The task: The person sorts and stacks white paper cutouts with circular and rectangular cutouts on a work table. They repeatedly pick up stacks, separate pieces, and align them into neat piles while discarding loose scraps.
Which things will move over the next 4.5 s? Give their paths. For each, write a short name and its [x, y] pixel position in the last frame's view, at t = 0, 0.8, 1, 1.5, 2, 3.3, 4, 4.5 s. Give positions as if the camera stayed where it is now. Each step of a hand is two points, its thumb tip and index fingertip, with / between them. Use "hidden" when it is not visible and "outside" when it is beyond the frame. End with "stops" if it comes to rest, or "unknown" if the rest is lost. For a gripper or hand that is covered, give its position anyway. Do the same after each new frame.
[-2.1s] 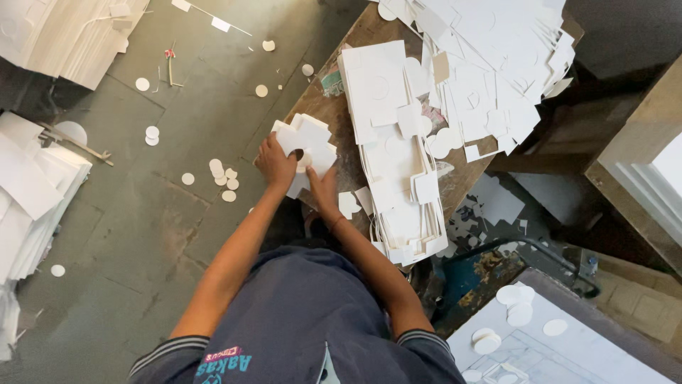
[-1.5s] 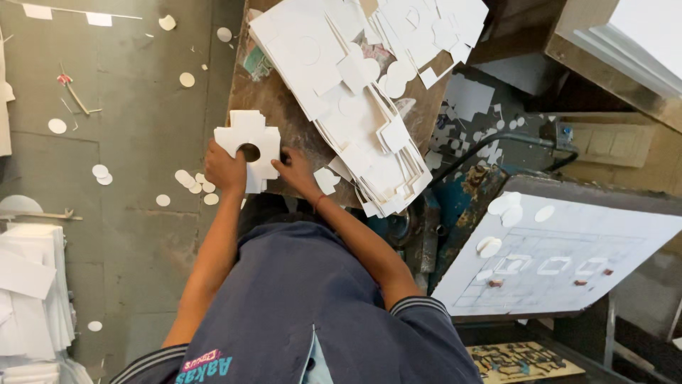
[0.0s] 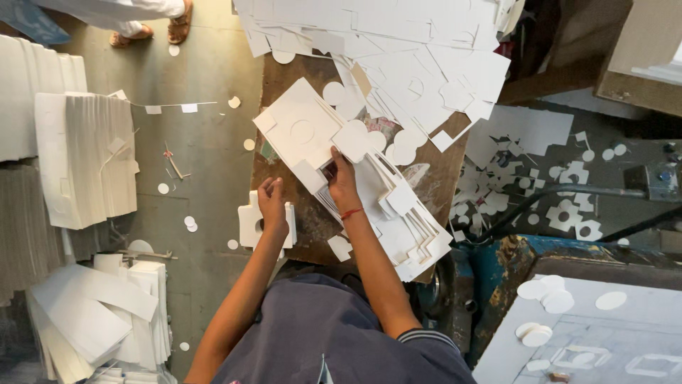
thick stack of white die-cut sheets: [346, 176] [315, 191] [296, 218] [221, 310] [181, 339] outside outside outside
left hand: [281, 174]/[276, 172] [278, 223]/[301, 203] [267, 253]/[278, 227] [200, 368]/[196, 324] outside/[173, 355] outside outside outside
right hand: [328, 142]/[330, 136] [331, 253]/[334, 236] [326, 279]/[330, 260] [262, 337]/[268, 310] [211, 348]/[206, 327] [100, 326]/[100, 324] outside outside

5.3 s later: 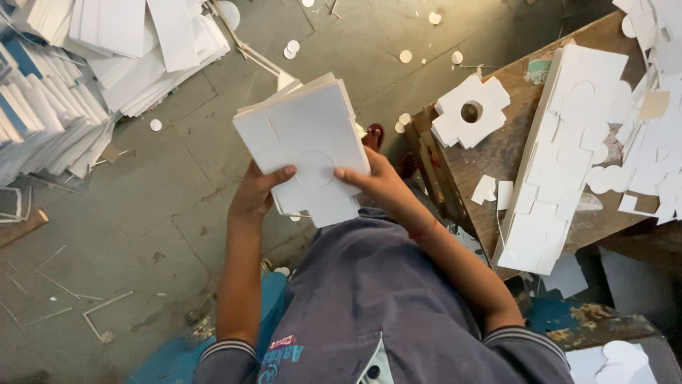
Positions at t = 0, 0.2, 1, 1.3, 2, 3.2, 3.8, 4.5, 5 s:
thick stack of white die-cut sheets: [306, 149] [323, 152] [421, 188] [397, 185] [355, 184] [482, 156] [490, 170] [556, 197] [561, 199]
tangled bunch of white paper trimmings: hidden hidden [305, 165] [279, 127] [397, 148] [289, 182] [298, 137] stops
left hand: [290, 168]/[285, 143] [291, 168]/[299, 154] [286, 177]/[288, 171] [293, 157]/[290, 145] [339, 166]/[335, 157] [300, 196]/[276, 199] [485, 157]/[478, 143] [537, 190]/[567, 169] [546, 190]/[584, 162]
right hand: [342, 174]/[340, 155] [353, 160]/[347, 150] [436, 187]/[429, 165] [446, 204]/[444, 187] [393, 202]/[397, 190] [510, 178]/[503, 165] [509, 194]/[514, 178] [550, 212]/[571, 215] [563, 211]/[574, 209]

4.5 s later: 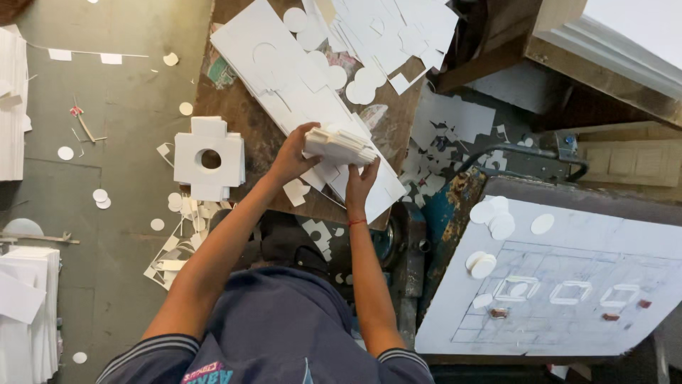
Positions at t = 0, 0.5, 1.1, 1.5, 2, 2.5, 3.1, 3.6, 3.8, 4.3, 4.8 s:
thick stack of white die-cut sheets: [339, 146] [336, 151] [339, 144] [340, 137] [345, 142] [339, 163] [289, 196] [256, 191] [238, 181] [235, 225] [243, 234]
left hand: [321, 157]/[317, 125] [322, 155]/[312, 116] [326, 152]/[326, 133] [322, 146]/[327, 126] [329, 144]/[331, 134] [324, 172]/[316, 158] [278, 215]/[278, 199] [238, 213]/[231, 201] [226, 199]/[217, 190] [198, 231]/[212, 216] [219, 245]/[200, 213]
right hand: [349, 158]/[366, 143] [350, 155]/[355, 145] [339, 157]/[355, 132] [343, 148]/[356, 130] [343, 149]/[365, 140] [349, 169]/[371, 150] [299, 207]/[303, 188] [256, 203]/[273, 177] [245, 185]/[270, 158] [257, 239]/[251, 192] [251, 234]/[257, 208]

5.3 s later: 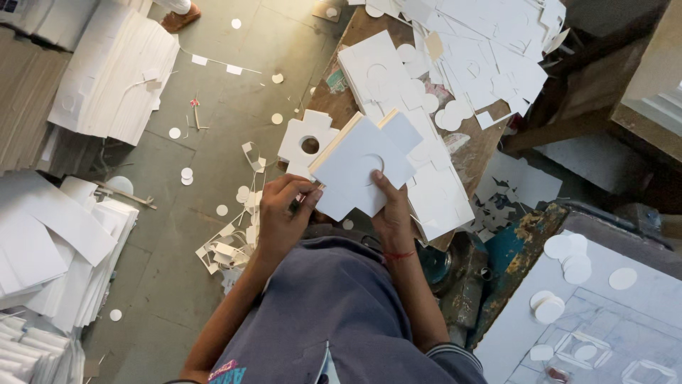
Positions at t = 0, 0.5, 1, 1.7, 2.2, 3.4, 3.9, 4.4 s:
thick stack of white die-cut sheets: [362, 167] [332, 191] [360, 160] [302, 146] [260, 204] [207, 296] [226, 274] [274, 186]
left hand: [315, 194]/[311, 190] [307, 205]/[299, 162] [342, 164]/[333, 155] [299, 147]/[274, 134] [264, 166]/[230, 170] [204, 276]/[174, 281] [217, 264]/[181, 266] [273, 182]/[244, 176]
right hand: [373, 175]/[380, 160] [341, 198]/[347, 181] [360, 163]/[383, 153] [312, 163]/[338, 148] [327, 185]/[300, 176] [498, 202]/[515, 279] [277, 182]/[262, 162] [302, 209]/[310, 181]

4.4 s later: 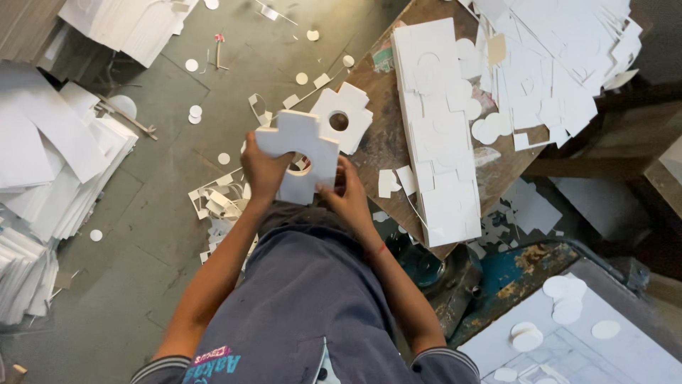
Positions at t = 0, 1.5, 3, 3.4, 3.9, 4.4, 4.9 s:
stack of cross-shaped white cutouts with a round hole: [340, 119] [337, 112] [361, 101] [361, 102] [352, 118] stops
thick stack of white die-cut sheets: [297, 157] [341, 126] [351, 119] [347, 120] [339, 135] [340, 129] [344, 127]
left hand: [296, 152]/[268, 138] [311, 102]/[305, 103] [336, 121]/[349, 76] [325, 123]/[345, 72] [325, 129]/[351, 105] [336, 134]/[352, 97] [335, 132]/[349, 101]
right hand: [321, 189]/[335, 161] [347, 138]/[354, 138] [348, 137]/[381, 129] [343, 138]/[384, 133] [338, 147]/[384, 134] [334, 141]/[377, 122] [349, 147]/[379, 119]

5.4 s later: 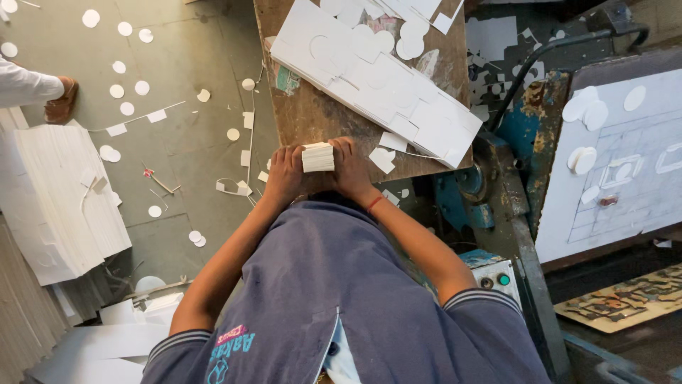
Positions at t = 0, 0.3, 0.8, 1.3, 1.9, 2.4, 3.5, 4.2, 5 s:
stack of cross-shaped white cutouts with a round hole: [318, 156] [316, 164] [318, 169] [321, 169] [317, 164] [306, 166] stops
thick stack of white die-cut sheets: [318, 162] [317, 172] [318, 176] [321, 175] [317, 167] [306, 166] stops
left hand: [311, 169]/[302, 145] [301, 174]/[301, 159] [302, 173]/[302, 160] [302, 173]/[304, 160] [303, 174]/[300, 154] [299, 167]/[289, 144] [334, 111]/[325, 86] [315, 89]/[322, 75] [328, 69]/[314, 39]
right hand: [324, 167]/[330, 136] [327, 179]/[332, 152] [328, 183]/[332, 157] [339, 173]/[333, 158] [330, 173]/[330, 153] [298, 157]/[304, 138] [386, 84]/[399, 71] [373, 102]/[371, 76] [376, 92]/[378, 82]

